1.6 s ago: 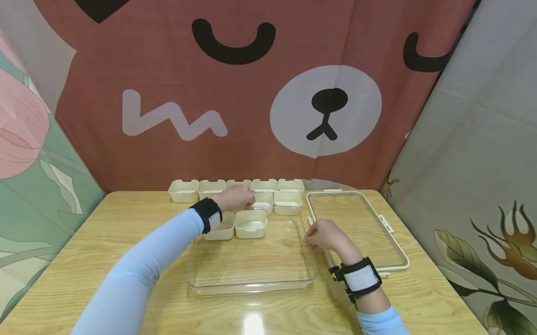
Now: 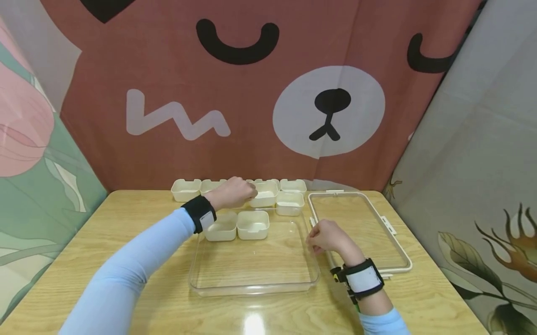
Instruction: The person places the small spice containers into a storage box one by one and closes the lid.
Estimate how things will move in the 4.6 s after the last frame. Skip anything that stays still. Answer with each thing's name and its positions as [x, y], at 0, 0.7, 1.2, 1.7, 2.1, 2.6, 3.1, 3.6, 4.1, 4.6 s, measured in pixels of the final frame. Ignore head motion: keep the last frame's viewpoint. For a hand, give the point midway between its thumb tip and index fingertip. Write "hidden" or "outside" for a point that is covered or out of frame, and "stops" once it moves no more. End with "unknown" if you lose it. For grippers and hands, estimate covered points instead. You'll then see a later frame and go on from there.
small cream spice container: [264, 195] [272, 195] [276, 197] [282, 200] [286, 203] [288, 210] [289, 216] [288, 220] stops
left hand: [250, 198] [256, 199] [261, 200] [264, 203] [266, 204] [271, 213] [272, 217] [271, 220] [272, 224] [271, 225]

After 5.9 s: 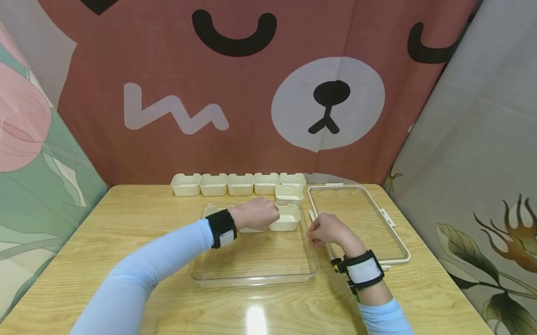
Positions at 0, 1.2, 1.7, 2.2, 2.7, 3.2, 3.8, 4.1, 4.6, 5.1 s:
left hand: [269, 219] [270, 220] [270, 220] [276, 214] [274, 203] [277, 193] [277, 192] [279, 193] stops

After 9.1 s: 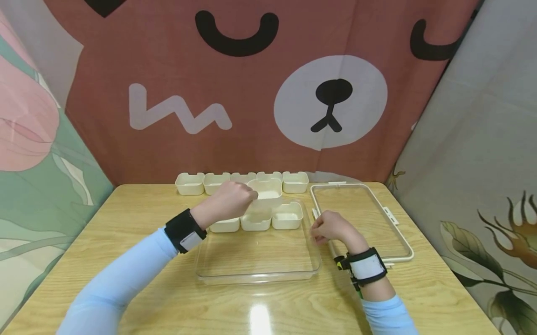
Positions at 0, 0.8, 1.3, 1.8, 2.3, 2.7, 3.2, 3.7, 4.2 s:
small cream spice container: [265, 193] [244, 206] [233, 218] [227, 228] [224, 237] stops
left hand: [248, 200] [226, 217] [213, 227] [208, 239] [205, 246] [204, 245] [205, 245] [204, 245] [209, 245]

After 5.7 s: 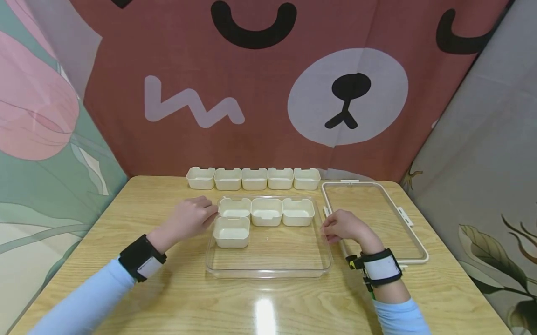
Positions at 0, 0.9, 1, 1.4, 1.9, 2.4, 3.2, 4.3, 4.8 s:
small cream spice container: [201, 178] [201, 178] [201, 178] [204, 178] [204, 178] [204, 178] [201, 177] [198, 171] [201, 166]
left hand: [217, 215] [201, 184] [200, 182] [200, 179] [200, 176] [198, 178] [194, 180] [191, 179] [194, 176]

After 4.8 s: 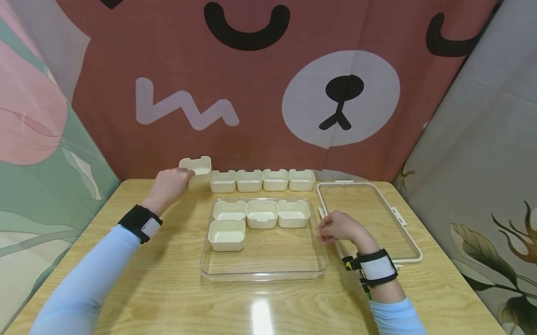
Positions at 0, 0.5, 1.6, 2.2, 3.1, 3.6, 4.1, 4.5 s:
small cream spice container: [196, 169] [209, 172] [237, 189] [253, 203] [267, 219] [269, 229] [266, 235] [265, 235]
left hand: [188, 178] [200, 183] [226, 202] [242, 214] [253, 230] [255, 237] [251, 243] [253, 242]

